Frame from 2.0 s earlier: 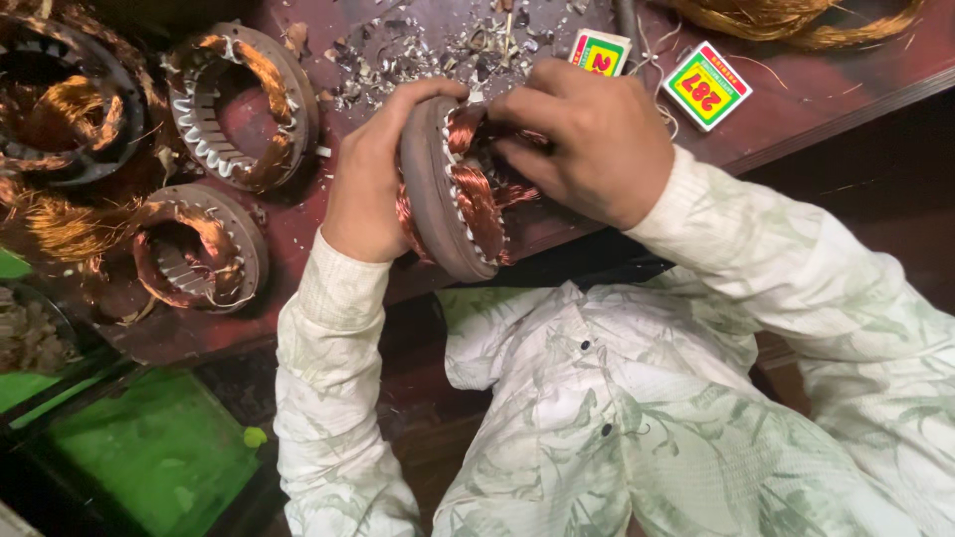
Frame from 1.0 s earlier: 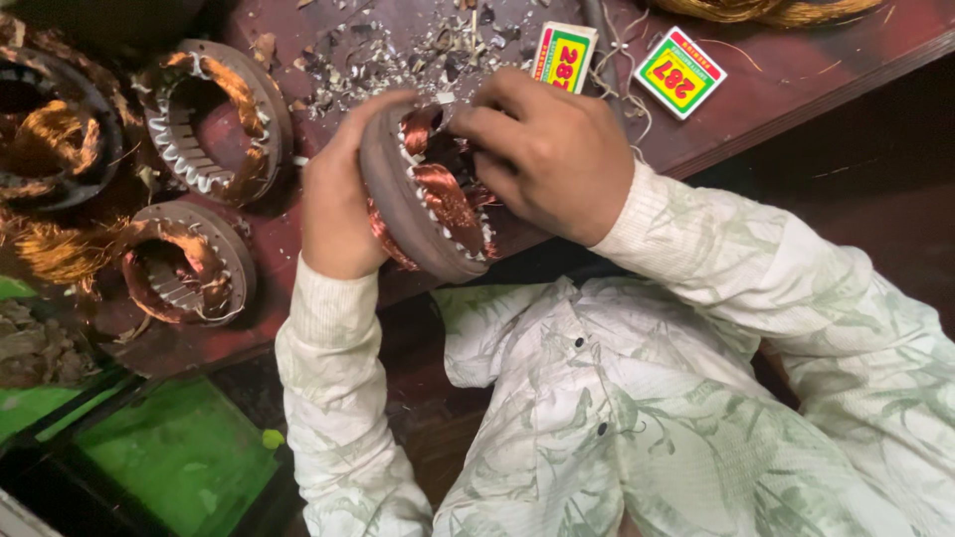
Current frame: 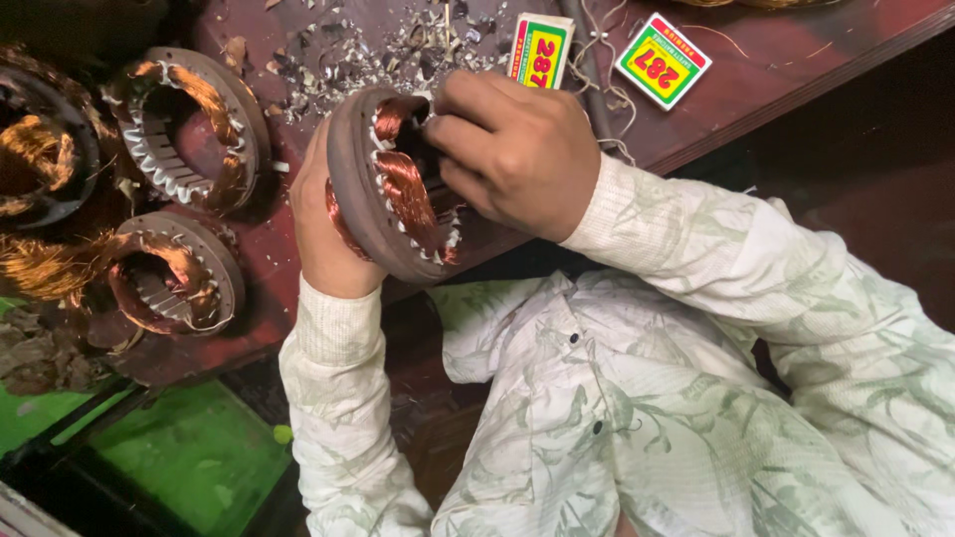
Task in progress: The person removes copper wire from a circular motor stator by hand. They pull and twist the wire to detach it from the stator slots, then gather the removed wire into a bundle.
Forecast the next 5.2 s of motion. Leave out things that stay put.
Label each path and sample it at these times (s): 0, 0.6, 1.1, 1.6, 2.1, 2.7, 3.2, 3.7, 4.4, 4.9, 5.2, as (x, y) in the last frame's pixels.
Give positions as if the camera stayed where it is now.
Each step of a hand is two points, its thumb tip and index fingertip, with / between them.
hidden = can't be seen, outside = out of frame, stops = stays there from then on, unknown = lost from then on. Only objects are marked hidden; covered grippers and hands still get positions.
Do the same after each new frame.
round motor stator with copper windings: (394, 183) (395, 191) (416, 193) (406, 198) (389, 185) (407, 181) (404, 180) (406, 184) (402, 184) (419, 200) (416, 207)
reddish copper wire coil: hidden (442, 165) (446, 142) (493, 217) (503, 147) (528, 128) (521, 141) (512, 135) (498, 125) (519, 134) (524, 141)
left hand: (405, 168)/(377, 103) (389, 165)/(370, 101) (387, 206)/(300, 121) (440, 261)/(384, 191) (412, 246)/(374, 188) (448, 269)/(346, 186) (452, 268)/(372, 194) (453, 296)/(360, 182) (393, 202)/(384, 181) (390, 216)/(387, 182) (400, 227)/(386, 179)
right hand: (451, 162)/(443, 132) (459, 176)/(473, 167) (464, 134)/(454, 107) (509, 89)/(504, 71) (469, 224)/(466, 181) (503, 211)/(497, 179) (470, 222)/(460, 197) (475, 214)/(473, 194) (468, 217)/(450, 182) (490, 209)/(497, 186) (495, 222)/(497, 196)

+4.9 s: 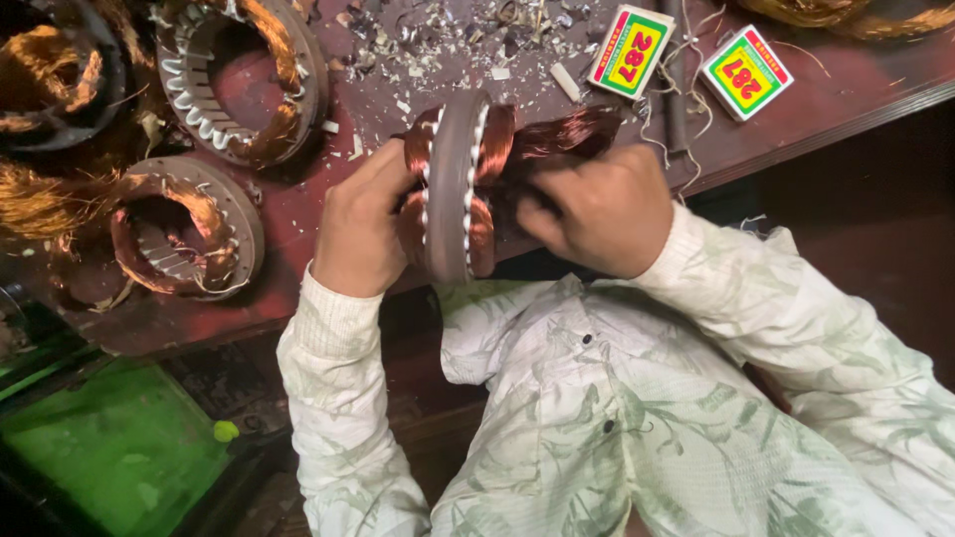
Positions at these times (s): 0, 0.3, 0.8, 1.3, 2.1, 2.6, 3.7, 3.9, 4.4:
reddish copper wire coil: (567, 137) (565, 146) (550, 143) (544, 145) (551, 150) (557, 139) (555, 130) (546, 135) (548, 135)
left hand: (422, 198)/(430, 162) (435, 210)/(436, 158) (445, 217)/(434, 145) (445, 219)/(442, 162) (456, 212)/(445, 140) (464, 210)/(450, 142) (449, 216)/(438, 143) (456, 212)/(436, 142) (456, 215)/(434, 136)
right hand: (524, 206)/(536, 185) (522, 221)/(529, 196) (530, 200)/(506, 187) (536, 208)/(536, 198) (517, 230)/(540, 208) (503, 215)/(534, 210) (518, 206)/(532, 188) (509, 213)/(513, 187) (509, 208)/(515, 188)

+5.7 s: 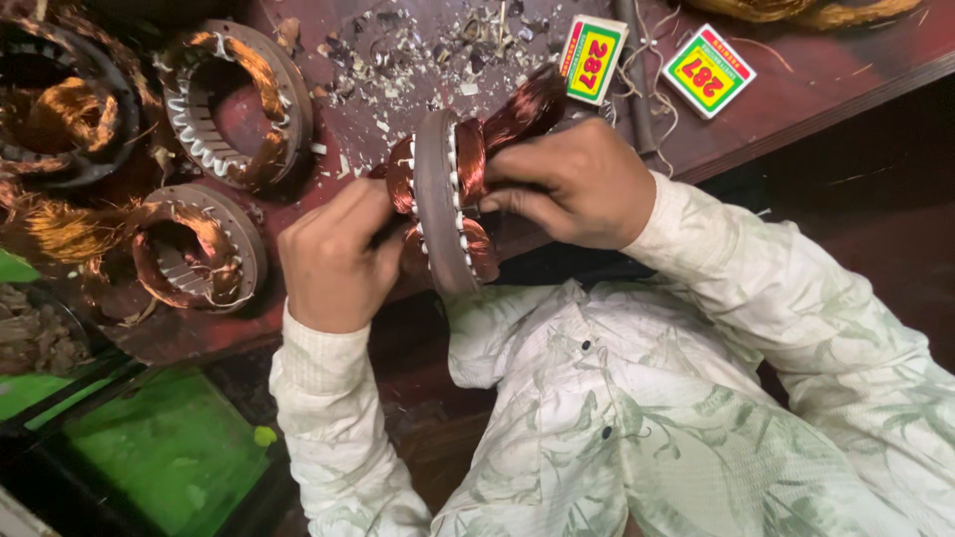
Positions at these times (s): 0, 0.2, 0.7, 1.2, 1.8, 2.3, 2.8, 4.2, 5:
round motor stator with copper windings: (445, 201) (431, 204) (421, 168) (382, 137) (378, 140) hidden hidden hidden hidden
reddish copper wire coil: (524, 113) (519, 121) (521, 154) (465, 164) (517, 172) (556, 223) (562, 228) (547, 236) (550, 246)
left hand: (400, 223)/(393, 201) (372, 236)/(360, 206) (397, 158)/(344, 120) (385, 141)/(361, 98) (404, 142)/(399, 91) (400, 134)/(409, 102) (404, 136)/(416, 101) (413, 130)/(431, 102) (404, 137)/(430, 107)
right hand: (495, 207)/(496, 189) (493, 210)/(486, 195) (521, 209)/(513, 181) (496, 178)/(488, 133) (573, 278)/(592, 171) (650, 231)/(636, 188) (640, 253)/(635, 209) (576, 246)/(602, 215) (635, 274)/(615, 270)

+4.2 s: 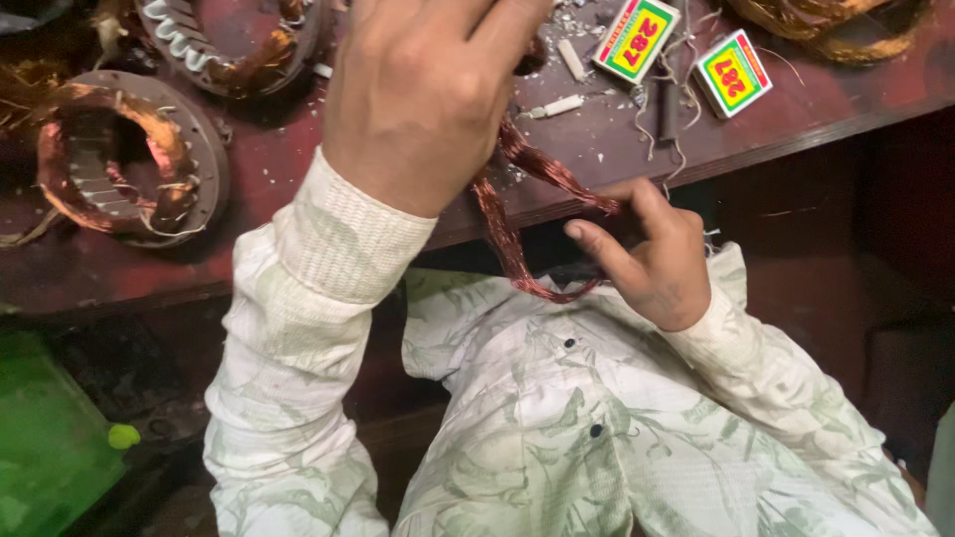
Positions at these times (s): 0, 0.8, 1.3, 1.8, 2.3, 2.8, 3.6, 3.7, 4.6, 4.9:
round motor stator with copper windings: hidden hidden hidden hidden (460, 73) (464, 134) (459, 175) (462, 179) (482, 168) (487, 168)
reddish copper wire coil: (545, 213) (552, 221) (541, 220) (534, 239) (429, 256) (357, 126) hidden hidden (312, 162) (319, 159)
left hand: (493, 41)/(530, 9) (475, 48)/(523, 17) (483, 34)/(501, 29) (482, 77)/(527, 44) (453, 138)/(417, 1) (409, 131)/outside (437, 150)/(450, 63) (428, 146)/(444, 67) (484, 146)/(500, 59) (481, 142)/(503, 60)
right hand: (574, 227)/(603, 200) (634, 258)/(613, 253) (634, 238)/(626, 292) (631, 266)/(631, 241) (537, 140)/(564, 73) (490, 231)/(523, 217) (545, 253)/(563, 234) (614, 162)/(619, 144) (514, 129)/(531, 109) (525, 133)/(548, 106)

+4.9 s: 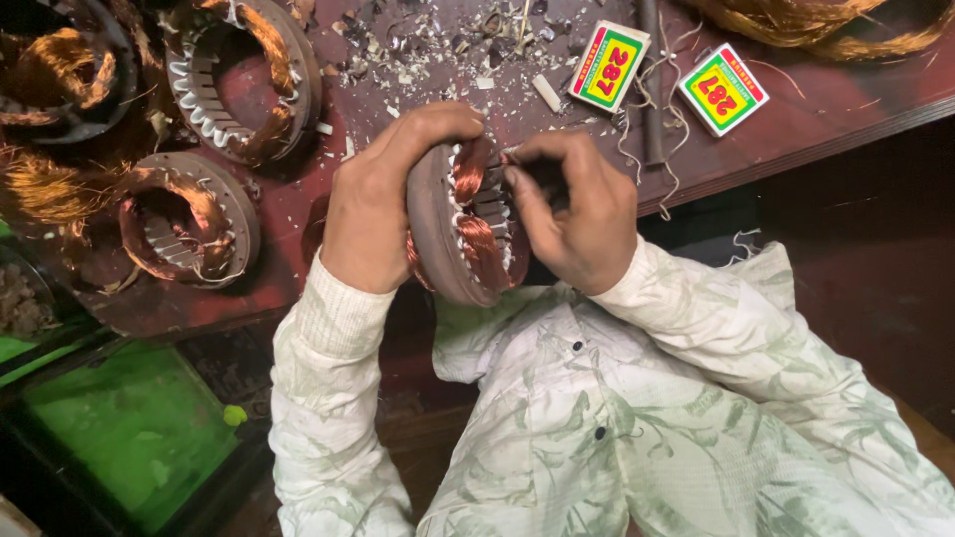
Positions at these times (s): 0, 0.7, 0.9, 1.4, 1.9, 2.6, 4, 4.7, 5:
reddish copper wire coil: (313, 231) (414, 198) (440, 189) (501, 168) (504, 174) (506, 167) hidden hidden hidden
right hand: (511, 175)/(528, 150) (508, 177)/(523, 149) (540, 165)/(546, 143) (520, 172)/(522, 146) (525, 175)/(521, 150) (540, 173)/(523, 132) (513, 203)/(506, 179) (530, 200)/(510, 166) (525, 205)/(503, 172)

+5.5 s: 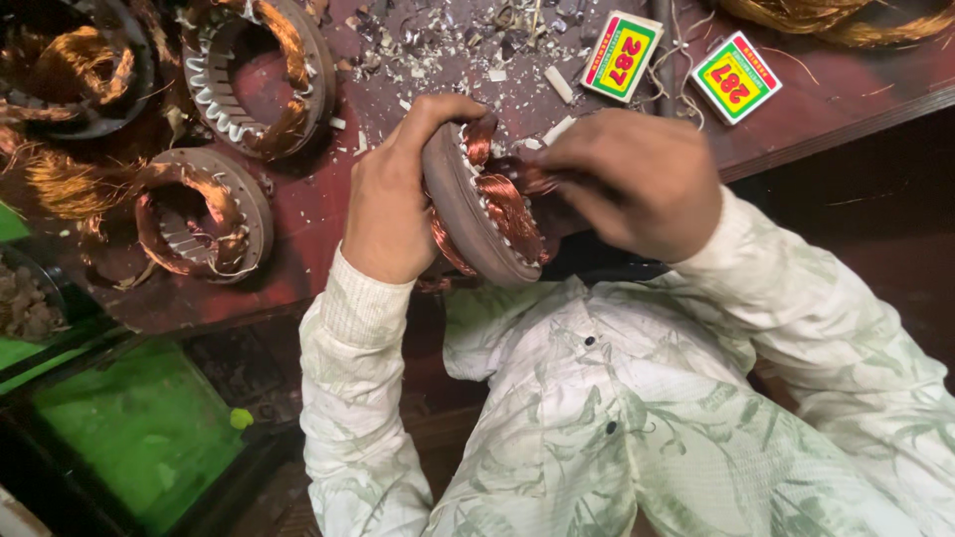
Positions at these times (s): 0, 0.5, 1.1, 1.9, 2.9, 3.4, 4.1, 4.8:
round motor stator with copper windings: (483, 201) (498, 206) (510, 192) (519, 191) (525, 196) (528, 203) (549, 198) (499, 215)
reddish copper wire coil: (530, 175) (560, 176) (449, 195) (431, 215) (413, 196) (408, 186) (422, 160) (392, 197)
left hand: (457, 169)/(469, 105) (463, 174)/(474, 104) (446, 220)/(423, 198) (484, 264)/(480, 248) (501, 224)/(473, 177) (497, 234)/(468, 173) (515, 207)/(477, 158) (480, 239)/(453, 185)
right hand: (557, 182)/(551, 152) (583, 231)/(590, 210) (570, 201)/(568, 179) (570, 210)/(562, 181) (572, 200)/(559, 177) (569, 205)/(577, 178) (573, 205)/(590, 174) (538, 214)/(544, 188)

